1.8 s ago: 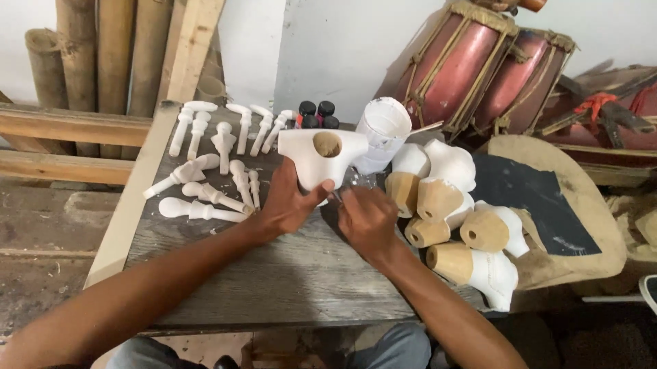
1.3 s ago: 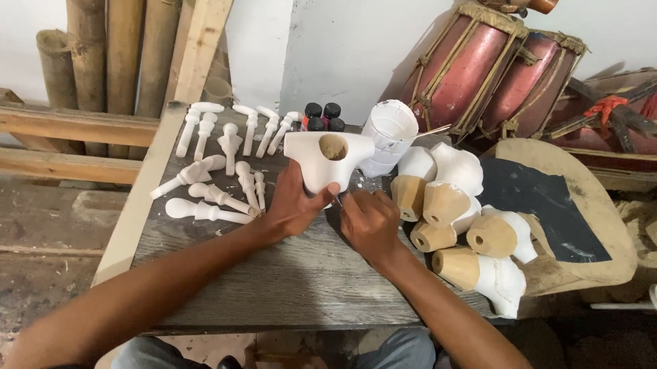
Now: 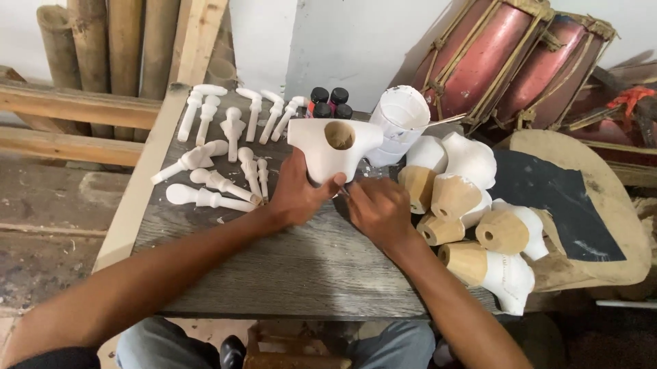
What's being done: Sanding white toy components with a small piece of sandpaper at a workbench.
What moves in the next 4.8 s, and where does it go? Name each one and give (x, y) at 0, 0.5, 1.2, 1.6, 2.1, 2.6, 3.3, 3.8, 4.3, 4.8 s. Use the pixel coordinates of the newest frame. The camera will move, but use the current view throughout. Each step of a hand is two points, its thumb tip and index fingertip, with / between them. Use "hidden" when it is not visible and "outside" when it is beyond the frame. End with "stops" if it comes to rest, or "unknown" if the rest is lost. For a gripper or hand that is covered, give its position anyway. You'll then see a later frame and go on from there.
white wooden puppet torso: (334, 148) (330, 150) (333, 149) (332, 148) (341, 147) (339, 153) (354, 165) (353, 160) stops
small folded gray sandpaper: (346, 188) (347, 188) (345, 188) (350, 187) (389, 176) (396, 171) (407, 169) (406, 165) stops
left hand: (352, 179)/(324, 152) (347, 174)/(323, 147) (349, 177)/(324, 153) (343, 172)/(319, 148) (358, 180)/(322, 156) (366, 192)/(323, 166) (367, 201)/(344, 123) (365, 200)/(344, 119) (364, 194)/(343, 120) (364, 192)/(342, 116)
right hand: (354, 185)/(355, 195) (359, 183)/(355, 194) (359, 187)/(354, 196) (357, 185)/(354, 190) (396, 170)/(381, 194) (397, 162)/(388, 184) (397, 158)/(402, 165) (395, 152)/(392, 158) (409, 159)/(383, 151) (388, 158)/(407, 143)

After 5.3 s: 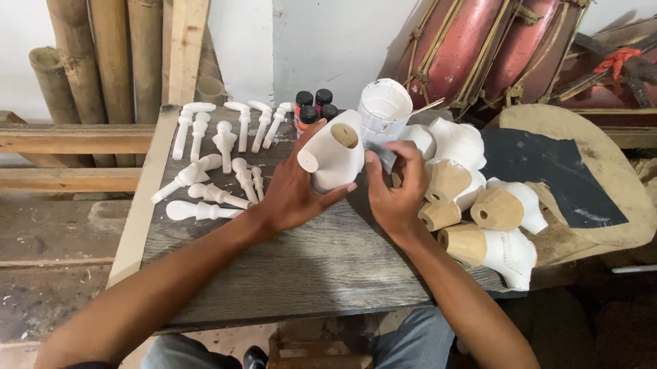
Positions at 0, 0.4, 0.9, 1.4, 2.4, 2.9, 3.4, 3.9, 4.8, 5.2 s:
white wooden puppet torso: (334, 152) (328, 147) (328, 148) (328, 150) (325, 155) (331, 167) (334, 172) (340, 177) (339, 167) (339, 168)
small folded gray sandpaper: (381, 155) (358, 162) (359, 147) (360, 152) (365, 163) (375, 153) (373, 149) (378, 148) (376, 143) (372, 137)
left hand: (353, 187)/(323, 116) (353, 180)/(321, 132) (348, 180)/(317, 151) (346, 180)/(313, 143) (352, 193)/(300, 125) (343, 197)/(325, 141) (341, 193)/(334, 142) (342, 196)/(342, 152) (341, 185)/(339, 144) (340, 189)/(340, 148)
right hand: (371, 152)/(384, 142) (348, 172)/(357, 154) (359, 162)/(356, 154) (365, 159)/(359, 152) (356, 164)/(358, 150) (364, 163)/(380, 145) (362, 162)/(370, 137) (381, 147)/(376, 156) (371, 148)/(378, 132) (375, 146)/(371, 127)

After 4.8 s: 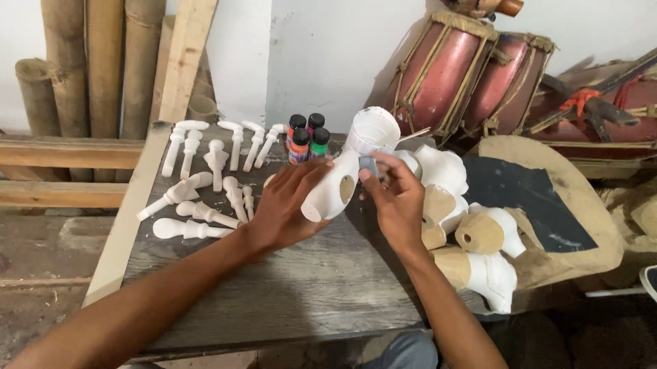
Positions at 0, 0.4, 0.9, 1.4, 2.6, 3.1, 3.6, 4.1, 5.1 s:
left hand: (333, 206)/(334, 166) (332, 210)/(335, 170) (331, 207)/(338, 170) (326, 206)/(337, 170) (324, 209)/(338, 171) (322, 214)/(341, 180) (322, 214)/(341, 179) (328, 218)/(340, 177) (329, 218)/(339, 178)
right hand: (364, 171)/(371, 156) (368, 169)/(364, 151) (367, 168)/(368, 162) (372, 167)/(372, 161) (365, 177)/(360, 171) (369, 172)/(368, 169) (372, 176)/(370, 175) (373, 171)/(367, 169) (368, 169)/(362, 171)

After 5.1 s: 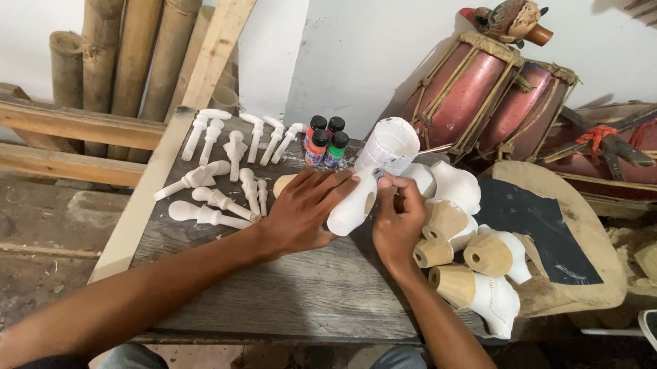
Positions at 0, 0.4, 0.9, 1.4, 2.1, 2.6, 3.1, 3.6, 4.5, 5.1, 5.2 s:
white wooden puppet torso: (354, 202) (351, 203) (353, 206) (352, 207) (340, 191) (338, 185) (341, 179) (343, 168) (334, 176) (352, 217) (354, 220)
small folded gray sandpaper: (379, 175) (374, 179) (385, 179) (389, 183) (365, 197) (379, 186) (393, 179) (387, 174) (356, 206) (376, 189) (384, 185)
left hand: (341, 220)/(358, 181) (341, 218)/(359, 181) (344, 224)/(360, 185) (346, 225)/(359, 184) (352, 219)/(342, 163) (355, 216)/(331, 153) (360, 215)/(336, 156) (347, 194)/(321, 142) (342, 208)/(327, 141) (346, 211)/(366, 183) (346, 211)/(367, 186)
right hand: (388, 176)/(381, 178) (384, 178)/(379, 182) (393, 183)/(385, 190) (393, 192)/(389, 190) (370, 201)/(368, 200) (380, 189)/(383, 172) (393, 180)/(393, 161) (395, 179)/(391, 163) (363, 207)/(358, 197) (385, 190)/(386, 186) (391, 185)/(389, 185)

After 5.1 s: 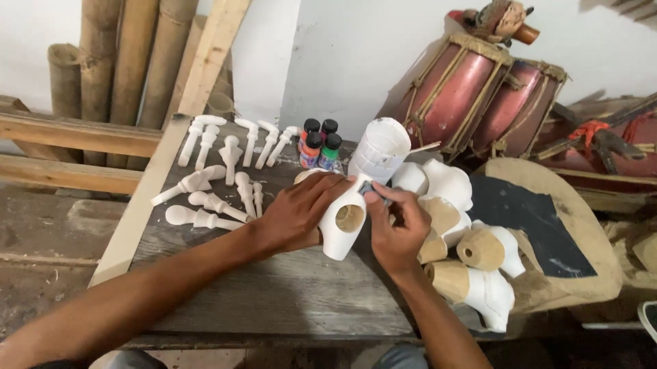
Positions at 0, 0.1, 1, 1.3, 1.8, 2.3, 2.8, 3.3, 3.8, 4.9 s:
white wooden puppet torso: (344, 217) (346, 220) (341, 213) (341, 212) (341, 212) (341, 210) (331, 193) (330, 189) (335, 196) (336, 193)
small folded gray sandpaper: (366, 189) (374, 185) (363, 187) (361, 186) (363, 185) (365, 184) (339, 210) (327, 225) (334, 216) (328, 224)
left hand: (338, 212)/(355, 184) (338, 212)/(356, 186) (328, 204)/(349, 179) (322, 204)/(347, 179) (327, 203)/(347, 175) (329, 209)/(347, 174) (323, 216)/(330, 159) (324, 200)/(334, 158) (330, 205)/(338, 165) (336, 217)/(336, 162)
right hand: (375, 189)/(375, 186) (380, 184)/(378, 184) (371, 190)/(370, 193) (365, 189)/(363, 191) (371, 184)/(370, 185) (372, 183)/(373, 185) (345, 212)/(344, 217) (325, 225)/(335, 224) (331, 215)/(336, 215) (329, 224)/(335, 226)

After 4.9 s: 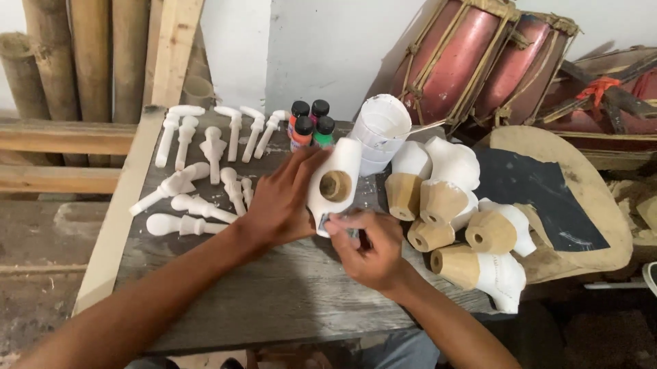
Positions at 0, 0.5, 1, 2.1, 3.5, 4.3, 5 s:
white wooden puppet torso: (334, 187) (333, 188) (337, 191) (337, 195) (328, 184) (327, 187) (336, 204)
small folded gray sandpaper: (326, 222) (325, 222) (328, 220) (346, 199) (348, 193) (327, 216) (363, 197)
left hand: (335, 211)/(332, 153) (309, 203)/(330, 152) (333, 215)/(336, 159) (327, 195)/(340, 161) (319, 189)/(330, 148) (317, 186)/(327, 150) (332, 211)/(340, 163)
right hand: (328, 223)/(334, 225) (325, 230)/(332, 222) (328, 225)/(337, 227) (343, 207)/(338, 213) (348, 198)/(350, 191) (324, 221)/(325, 222) (369, 195)/(370, 197)

